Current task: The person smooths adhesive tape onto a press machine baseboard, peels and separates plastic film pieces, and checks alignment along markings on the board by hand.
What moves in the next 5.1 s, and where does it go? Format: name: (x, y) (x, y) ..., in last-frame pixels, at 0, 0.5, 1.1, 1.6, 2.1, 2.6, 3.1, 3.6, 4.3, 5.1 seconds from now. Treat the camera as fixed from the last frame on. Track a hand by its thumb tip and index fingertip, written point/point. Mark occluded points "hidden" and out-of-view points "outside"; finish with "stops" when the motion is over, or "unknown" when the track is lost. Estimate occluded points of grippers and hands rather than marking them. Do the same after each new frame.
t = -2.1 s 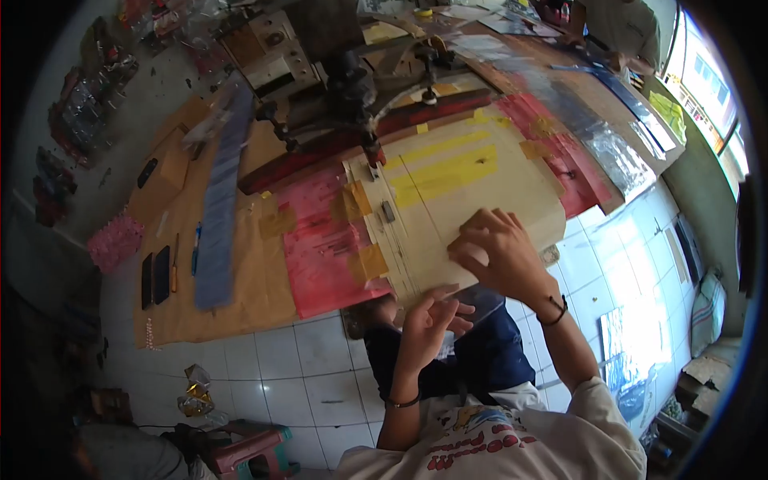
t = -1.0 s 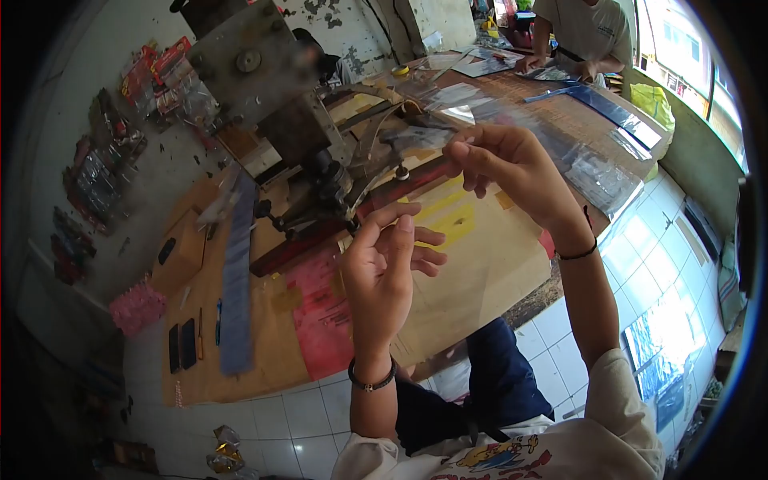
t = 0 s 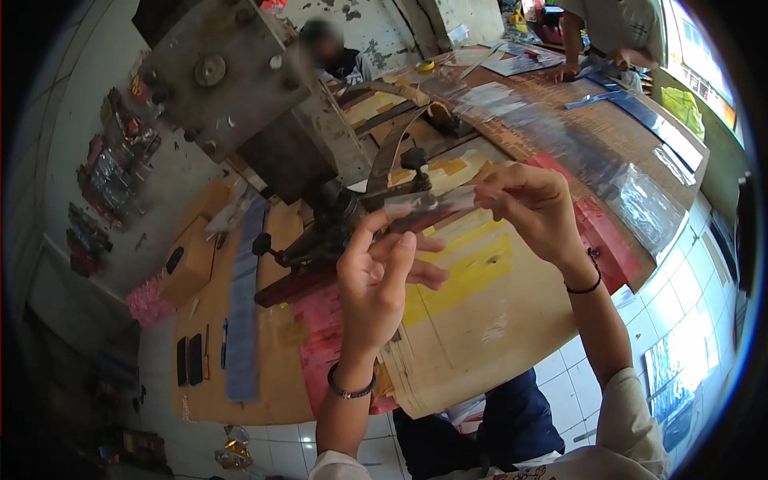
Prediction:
clear plastic film sheet: (432, 208) (434, 224) (454, 335) (454, 331) (466, 329) (455, 323) (447, 318) (447, 313) stops
left hand: (407, 235)/(408, 208) (391, 231)/(404, 212) (464, 360)/(450, 329) (470, 362)/(440, 328) (455, 359)/(446, 339) (453, 371)/(432, 341) (438, 360)/(417, 337) (441, 361)/(415, 332) (430, 355)/(416, 326) (430, 357)/(415, 327)
right hand: (489, 194)/(475, 190) (459, 217)/(460, 210) (460, 301)/(450, 285) (457, 324)/(443, 300) (475, 358)/(467, 324) (437, 306)/(432, 281) (434, 313)/(429, 294) stops

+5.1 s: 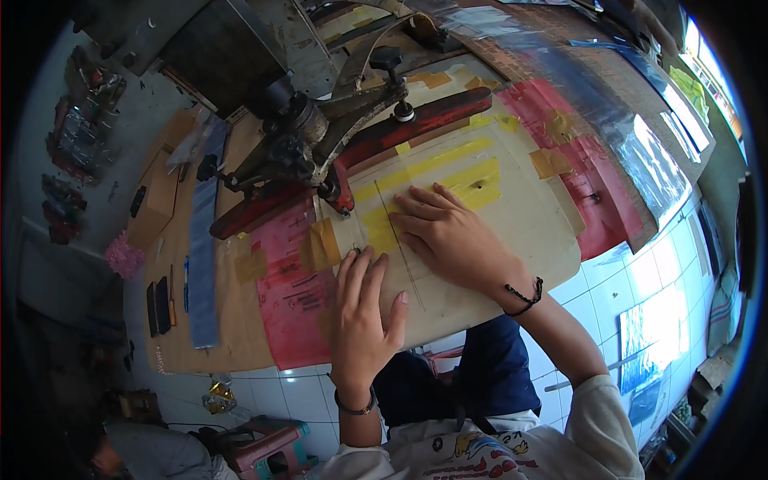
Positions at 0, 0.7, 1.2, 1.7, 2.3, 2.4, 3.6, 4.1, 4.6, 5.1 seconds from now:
clear plastic film sheet: (420, 239) (423, 239) (427, 239) (428, 239) (425, 242) (424, 253) (424, 228) (426, 227) stops
left hand: (400, 296)/(383, 259) (411, 298)/(389, 262) (409, 296)/(387, 256) (413, 296)/(387, 256) (410, 299)/(389, 266) (399, 319)/(386, 294) (404, 357)/(385, 331) (395, 367)/(368, 335) (407, 363)/(374, 332) (368, 411)/(367, 377)
right hand: (406, 237)/(399, 217) (409, 238)/(399, 220) (407, 236)/(398, 216) (407, 236)/(398, 216) (413, 231)/(399, 216) (432, 240)/(416, 223) (435, 237)/(412, 211) (435, 229)/(411, 208) stops

